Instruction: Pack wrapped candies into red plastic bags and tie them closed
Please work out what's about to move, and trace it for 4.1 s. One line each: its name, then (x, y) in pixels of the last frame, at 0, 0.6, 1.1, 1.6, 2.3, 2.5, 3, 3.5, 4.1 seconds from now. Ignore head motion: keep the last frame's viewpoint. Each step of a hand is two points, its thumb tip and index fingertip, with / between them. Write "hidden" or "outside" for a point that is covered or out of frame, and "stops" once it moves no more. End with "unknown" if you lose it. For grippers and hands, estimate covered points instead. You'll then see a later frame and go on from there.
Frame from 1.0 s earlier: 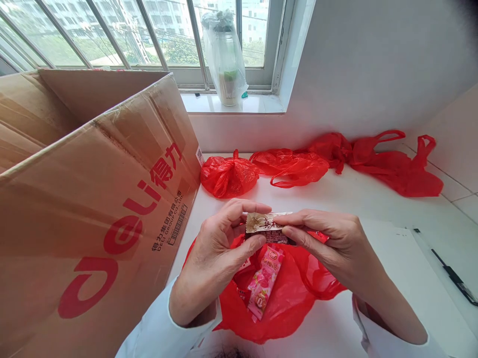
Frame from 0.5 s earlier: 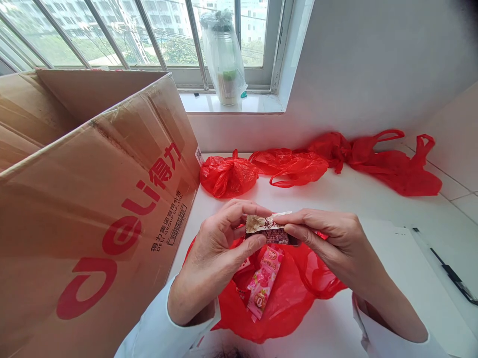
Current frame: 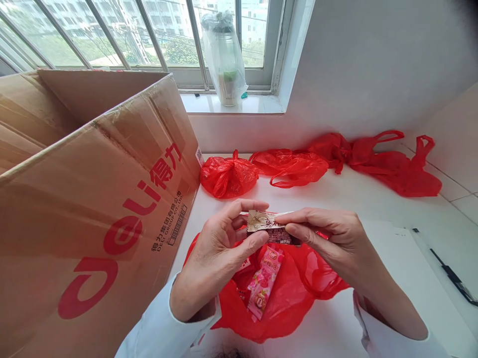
beige and brown wrapped candy: (268, 227) (264, 231) (264, 231) (265, 227) (263, 234) (263, 235) (258, 234) (265, 230) (274, 222)
left hand: (275, 233)/(271, 210) (273, 238)/(269, 222) (271, 236)/(263, 218) (272, 233)/(258, 209) (282, 240)/(263, 207) (281, 235)/(268, 211) (281, 240)/(264, 210) (281, 236)/(261, 208) (280, 233)/(268, 226)
right hand: (290, 228)/(273, 223) (283, 238)/(269, 218) (287, 231)/(277, 203) (289, 225)/(282, 200) (284, 230)/(279, 203) (282, 234)/(280, 202) (279, 234)/(273, 210) (274, 235)/(269, 219) (281, 229)/(293, 240)

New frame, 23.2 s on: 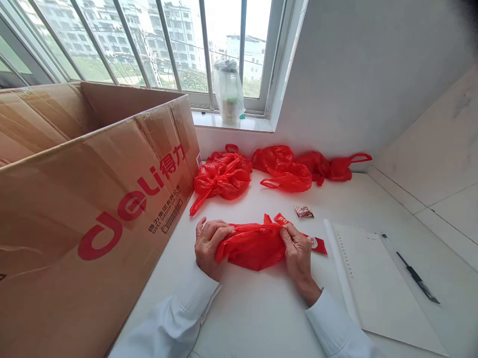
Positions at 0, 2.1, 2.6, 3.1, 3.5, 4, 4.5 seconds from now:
red plastic bag: (254, 245) (249, 244) (250, 245) (242, 240) (249, 238) (249, 241) (254, 240)
left hand: (231, 234)/(235, 234) (231, 236)/(223, 221) (195, 253)/(188, 256) (292, 304)/(298, 334) (248, 248)/(252, 250) (211, 239)/(206, 232) (188, 263)/(200, 243)
right hand: (283, 229)/(287, 245) (280, 229)/(281, 233) (301, 217)/(299, 220) (317, 241)/(310, 237) (262, 256)/(256, 240) (254, 278)/(252, 244) (282, 228)/(282, 241)

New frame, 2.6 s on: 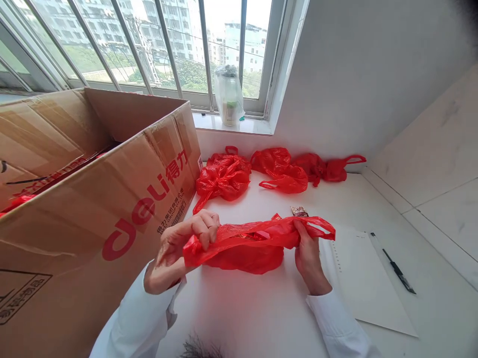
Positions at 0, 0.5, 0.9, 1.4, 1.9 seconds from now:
left hand: (205, 256)/(198, 257) (284, 296)/(288, 318) (248, 247)/(252, 249) (214, 238)/(209, 232) (194, 261)/(204, 242)
right hand: (296, 219)/(295, 221) (307, 243)/(301, 241) (260, 253)/(255, 239) (254, 273)/(251, 243) (279, 230)/(278, 241)

